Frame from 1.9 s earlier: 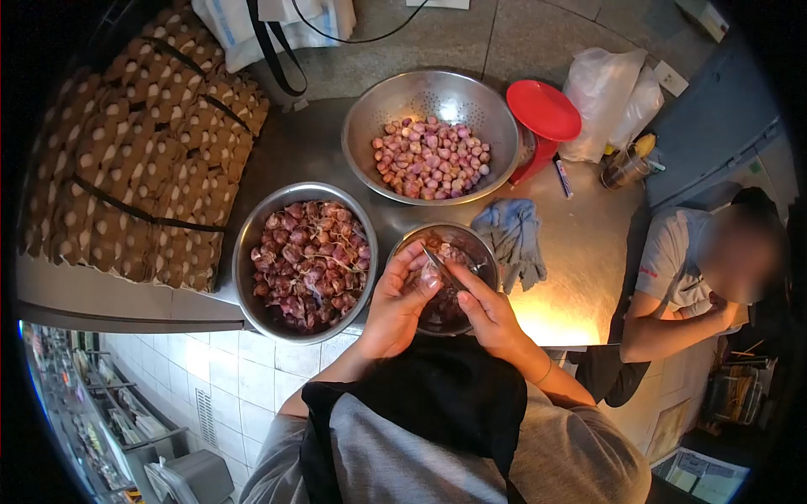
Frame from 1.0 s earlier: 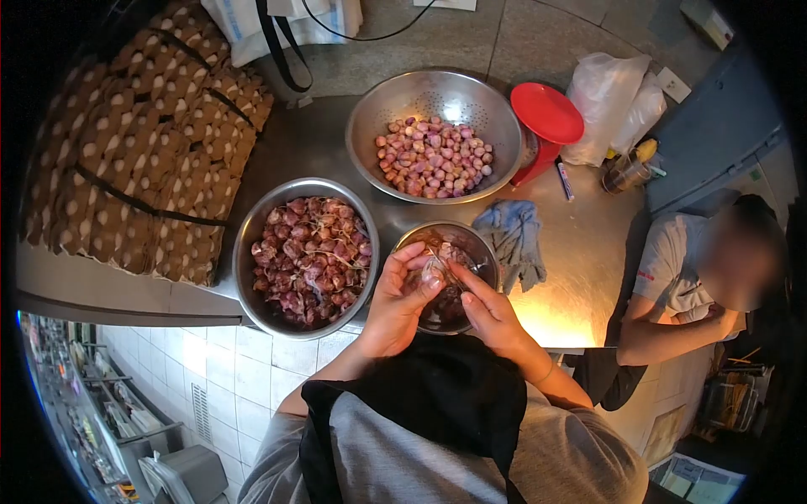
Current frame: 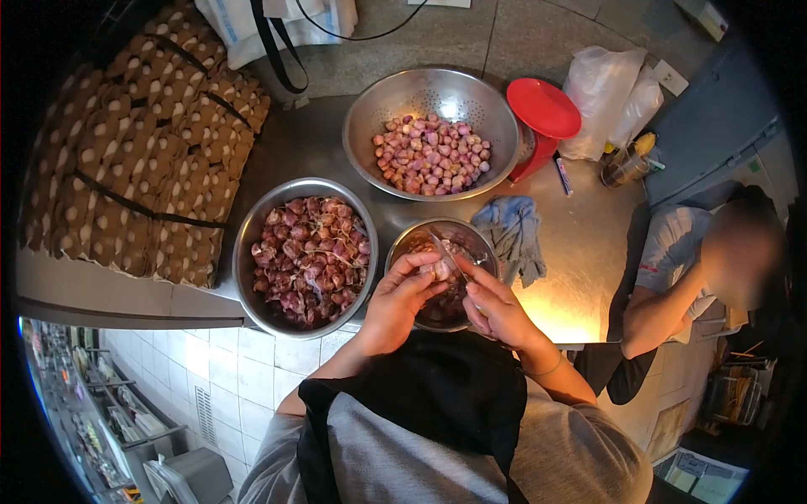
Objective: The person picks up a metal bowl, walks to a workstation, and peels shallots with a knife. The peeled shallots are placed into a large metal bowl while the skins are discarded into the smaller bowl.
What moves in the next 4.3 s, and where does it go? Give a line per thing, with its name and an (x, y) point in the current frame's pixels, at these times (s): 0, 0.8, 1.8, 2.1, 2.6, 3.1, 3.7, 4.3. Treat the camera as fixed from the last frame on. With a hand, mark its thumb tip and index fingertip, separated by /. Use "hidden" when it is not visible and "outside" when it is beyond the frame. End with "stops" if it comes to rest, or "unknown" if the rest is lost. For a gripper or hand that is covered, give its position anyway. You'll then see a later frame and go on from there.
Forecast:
small paring knife: (451, 261) (437, 278) (455, 267) (463, 255) (451, 274) (453, 270) (463, 262) (463, 259)
plump pink shallot: (439, 268) (423, 259) (437, 269) (444, 276) (434, 273) (433, 273) (435, 270) (425, 262)
right hand: (472, 285)/(453, 262) (453, 297)/(446, 258) (468, 295)/(454, 266) (476, 278)/(462, 257) (463, 297)/(451, 264) (466, 292)/(453, 267) (477, 282)/(460, 263) (476, 284)/(462, 255)

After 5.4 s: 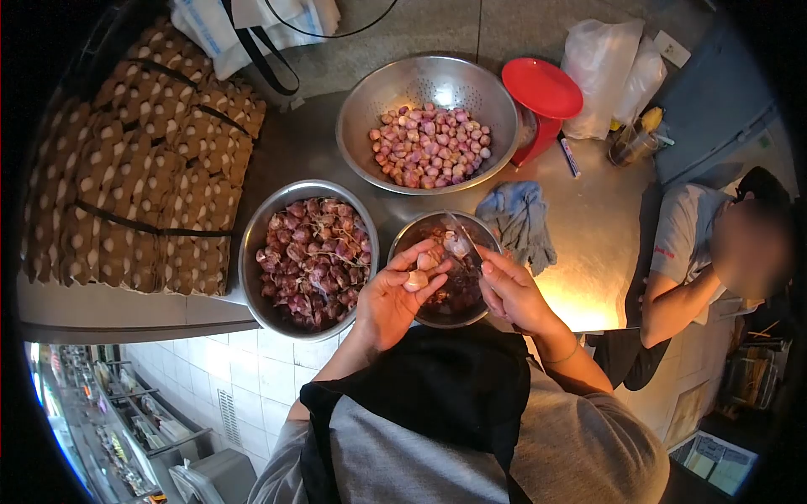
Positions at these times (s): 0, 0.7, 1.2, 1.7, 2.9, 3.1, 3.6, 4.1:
small paring knife: (470, 248) (451, 255) (448, 259) (454, 263) (451, 283) (444, 277) (438, 283) (444, 275)
plump pink shallot: (424, 267) (425, 273) (430, 276) (434, 277) (421, 280) stops
left hand: (407, 271)/(429, 242) (424, 276)/(423, 258) (428, 276)/(427, 264) (422, 270)/(432, 257) (427, 283)/(423, 268) (430, 285)/(424, 268) (433, 287)/(422, 269) (438, 287)/(429, 267)
right hand: (486, 266)/(466, 247) (465, 283)/(455, 256) (466, 283)/(448, 263) (476, 283)/(455, 264) (462, 302)/(449, 279) (461, 302)/(451, 268) (456, 304)/(451, 264) (462, 300)/(455, 263)

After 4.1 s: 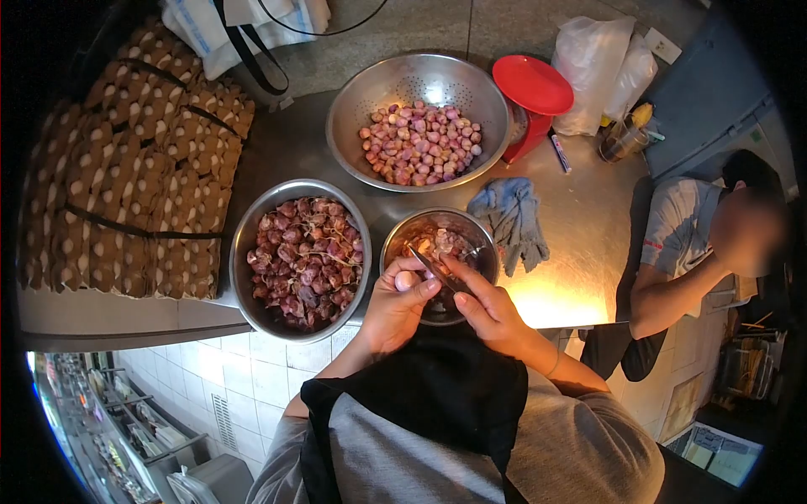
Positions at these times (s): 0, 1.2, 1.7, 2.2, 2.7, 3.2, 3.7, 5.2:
small paring knife: (439, 272) (461, 256) (444, 261) (436, 262) (440, 260) (420, 271) (452, 260) (431, 274)
plump pink shallot: (411, 280) (403, 261) hidden hidden hidden hidden hidden hidden
small reddish shallot: hidden hidden hidden hidden (347, 238) (402, 263) (434, 268) (418, 271)
left hand: (433, 284)/(423, 264) (403, 266)/(407, 234) (325, 109)/(337, 94) (322, 232)/(322, 221) (352, 244)/(352, 224) (406, 268)/(406, 253) (434, 283)/(427, 266) (409, 269)/(413, 250)
right hand: (457, 297)/(450, 259) (473, 279)/(466, 245) (466, 289)/(452, 263) (455, 286)/(447, 267) (458, 287)/(449, 266) (444, 298)/(434, 259) (445, 282)/(443, 273) (450, 302)/(444, 258)

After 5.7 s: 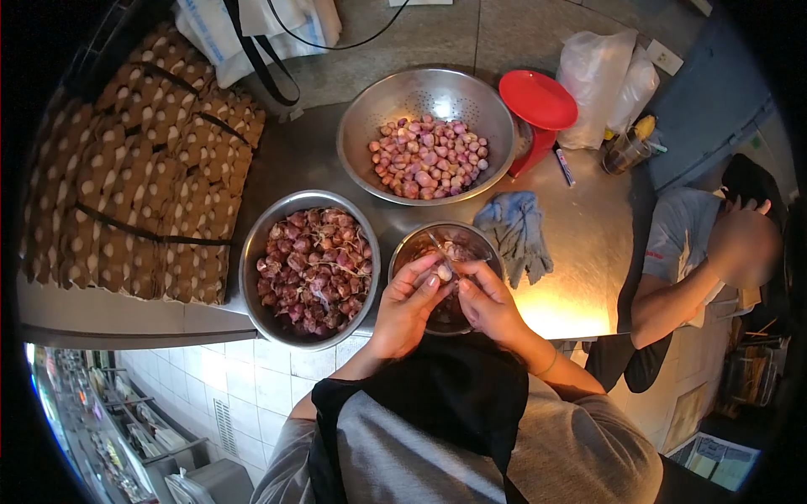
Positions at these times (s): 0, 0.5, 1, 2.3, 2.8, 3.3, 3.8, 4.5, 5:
small paring knife: (448, 258) (462, 254) (452, 266) (454, 262) (463, 267) (448, 272) (454, 262) (471, 254) (443, 278)
left hand: (433, 280)/(434, 257) (442, 287)/(435, 256) (430, 281)/(433, 265) (433, 278)/(429, 261) (428, 276)/(434, 254) (426, 278)/(432, 260) (451, 288)/(450, 272) (443, 284)/(450, 261) (439, 284)/(438, 265)
right hand: (462, 284)/(450, 275) (474, 275)/(462, 264) (474, 297)/(457, 267) (474, 285)/(455, 269) (475, 286)/(461, 261) (464, 293)/(455, 262) (474, 288)/(467, 255) (482, 275)/(472, 254) (462, 299)/(451, 267)

